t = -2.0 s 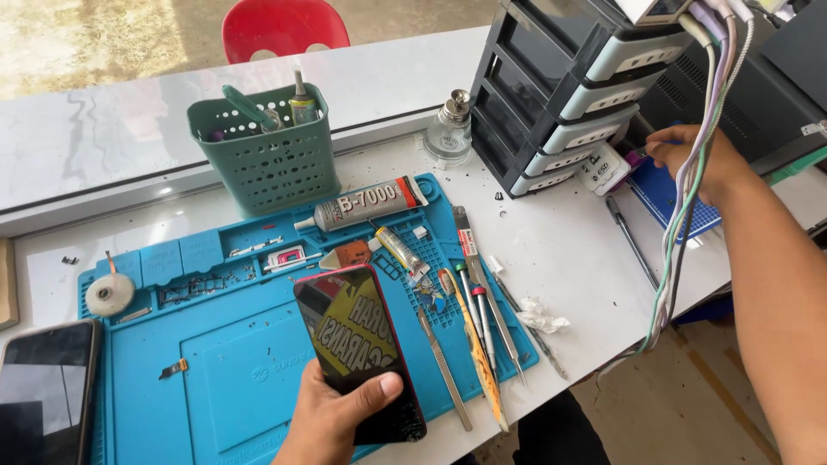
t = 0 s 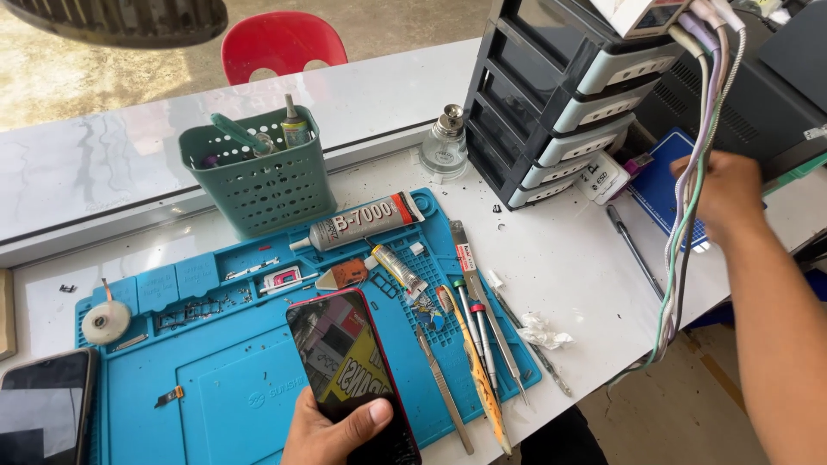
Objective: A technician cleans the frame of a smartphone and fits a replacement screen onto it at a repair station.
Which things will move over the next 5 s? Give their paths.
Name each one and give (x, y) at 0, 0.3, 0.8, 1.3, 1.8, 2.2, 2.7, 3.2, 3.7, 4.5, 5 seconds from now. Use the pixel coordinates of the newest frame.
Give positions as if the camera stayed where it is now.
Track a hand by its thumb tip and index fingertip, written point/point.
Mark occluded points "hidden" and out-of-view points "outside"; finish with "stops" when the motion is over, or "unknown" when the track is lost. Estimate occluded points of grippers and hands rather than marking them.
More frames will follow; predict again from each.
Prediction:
left hand: (386, 390)/(367, 363) (381, 388)/(381, 360) (377, 404)/(378, 360) (378, 391)/(378, 374) (378, 391)/(379, 369) (378, 390)/(380, 370) (379, 390)/(383, 370) (386, 396)/(384, 370) (392, 399)/(387, 374) (390, 399)/(384, 373) (397, 392)/(387, 395)
right hand: (679, 168)/(671, 168) (691, 247)/(688, 225) (414, 354)/(412, 354) (409, 380)/(402, 373) (403, 382)/(396, 367) (400, 380)/(395, 369) (397, 378)/(395, 370) stops

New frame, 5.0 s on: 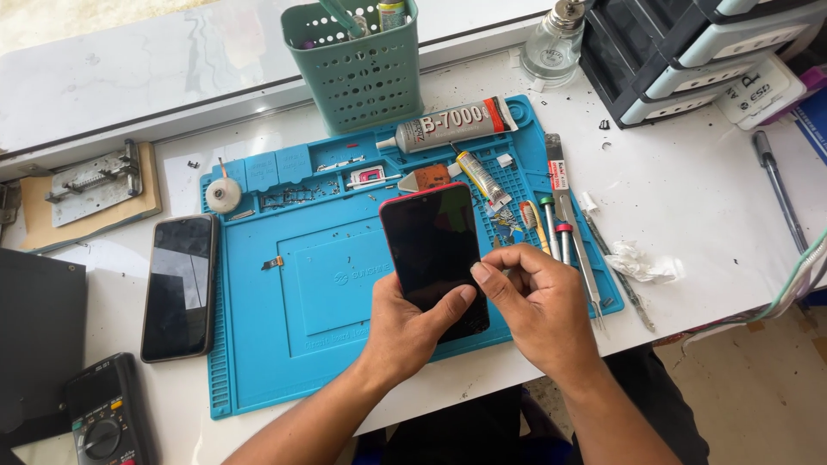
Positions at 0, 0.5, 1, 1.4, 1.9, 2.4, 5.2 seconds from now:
red-framed smartphone with cracked screen: (434, 265) (431, 263) (431, 263) (435, 265) (443, 278) (446, 290) (438, 302)
left hand: (481, 282)/(470, 283) (459, 275)/(461, 276) (455, 273)/(458, 266) (459, 279)/(457, 276) (459, 288)/(466, 283) (454, 292)/(465, 301) (437, 255)/(444, 242)
right hand: (481, 268)/(480, 269) (472, 284)/(475, 272) (482, 274)/(478, 280) (482, 276)/(481, 292) (478, 275)/(471, 280) (466, 328)/(464, 290) unknown

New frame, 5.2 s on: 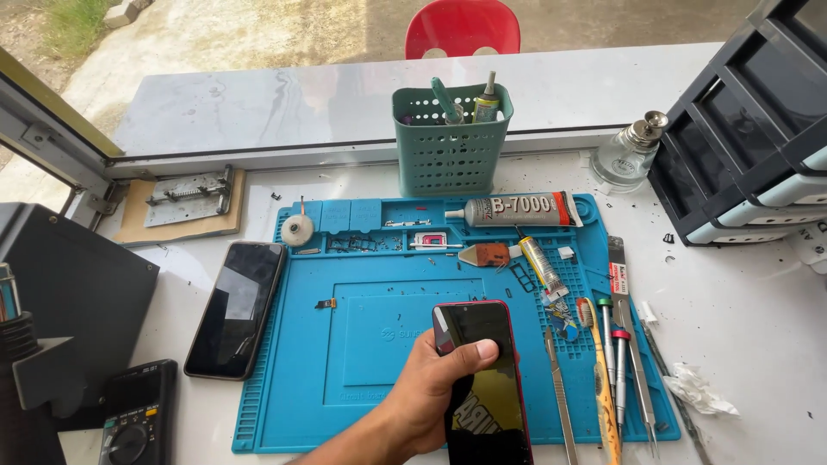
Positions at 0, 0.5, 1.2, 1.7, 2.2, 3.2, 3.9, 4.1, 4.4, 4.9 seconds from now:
left hand: (493, 342)/(497, 327) (494, 345)/(496, 328) (495, 346)/(494, 321) (499, 350)/(505, 328) (507, 356)/(511, 338) (506, 352)/(506, 344) stops

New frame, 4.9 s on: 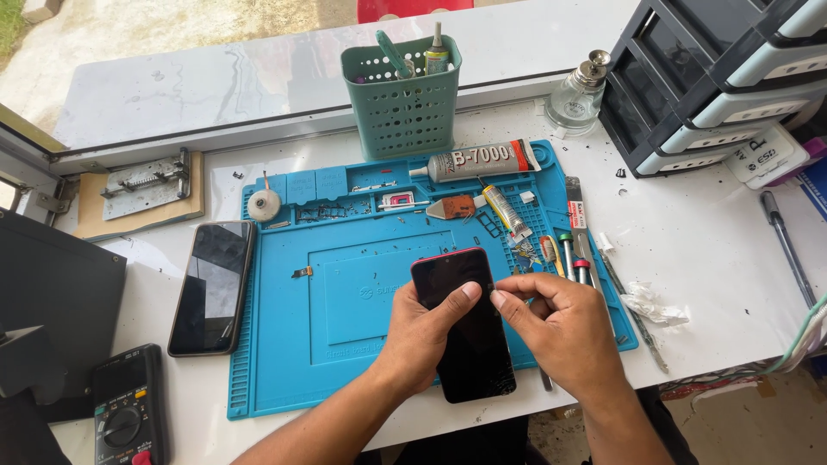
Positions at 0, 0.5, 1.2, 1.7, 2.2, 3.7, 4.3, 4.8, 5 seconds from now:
red-framed smartphone with cracked screen: (464, 325) (465, 332) (470, 348) (460, 355) (460, 369) (461, 375) (497, 287) (479, 265) (467, 272)
left hand: (476, 285)/(477, 283) (473, 285)/(473, 278) (481, 291)/(487, 290) (471, 286)/(488, 306) (480, 304)/(503, 325) (470, 283)/(515, 312) (423, 269)/(470, 272) (494, 315)/(495, 270) (494, 321)/(489, 276)
right hand: (497, 297)/(494, 286) (491, 300)/(489, 282) (491, 295)/(498, 314) (475, 317)/(498, 325) (477, 362)/(467, 256) (475, 373)/(457, 273) (548, 271)/(551, 218) (526, 275)/(530, 255) (541, 269)/(532, 262)

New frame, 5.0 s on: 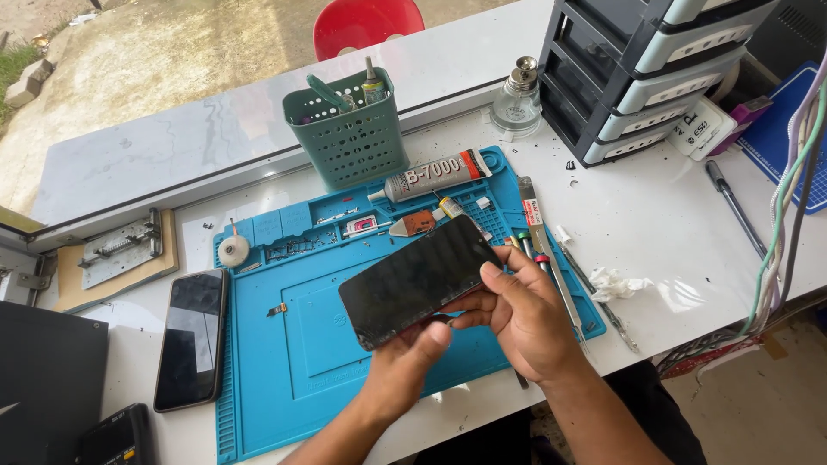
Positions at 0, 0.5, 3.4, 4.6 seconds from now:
red-framed smartphone with cracked screen: (420, 282) (459, 365) (427, 350) (439, 351)
left hand: (448, 324)/(444, 282) (445, 311)/(464, 302) (414, 291)/(430, 290) (437, 304)/(454, 291)
right hand: (488, 268)/(481, 262) (472, 289)/(458, 306) unknown

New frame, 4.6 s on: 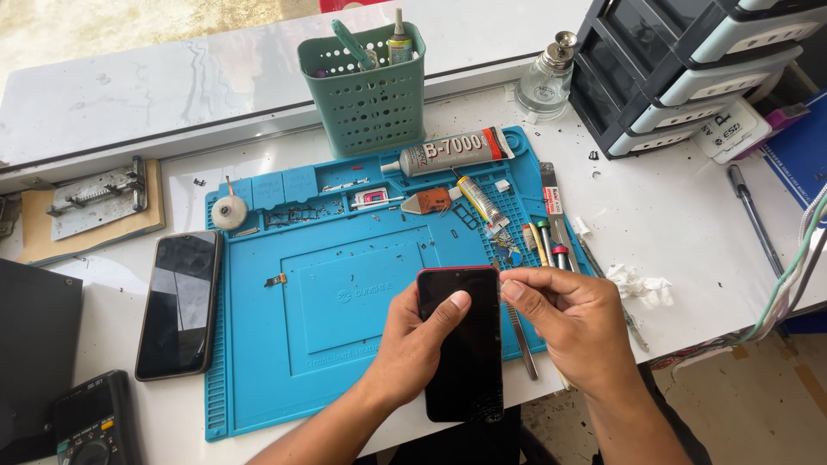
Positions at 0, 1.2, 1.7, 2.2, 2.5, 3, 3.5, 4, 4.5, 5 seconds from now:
red-framed smartphone with cracked screen: (461, 344) (466, 352) (466, 362) (467, 372) (464, 380) (453, 385) (454, 386) (458, 384) (449, 271) (450, 247)
left hand: (465, 294)/(478, 281) (472, 300)/(483, 285) (475, 303)/(487, 294) (475, 307)/(488, 301) (480, 317)/(489, 319) (473, 314)/(488, 332) (475, 321)/(481, 343) (482, 319)/(487, 319) (420, 277)/(470, 265) (450, 289)/(459, 263)
right hand: (506, 288)/(501, 272) (501, 283)/(497, 277) (499, 289)/(496, 268) (504, 317)/(494, 274) (517, 313)/(502, 292) (511, 295)/(500, 299) (500, 351)/(502, 310) (511, 305)/(511, 305) (534, 279)/(523, 255) (450, 333)/(453, 280)

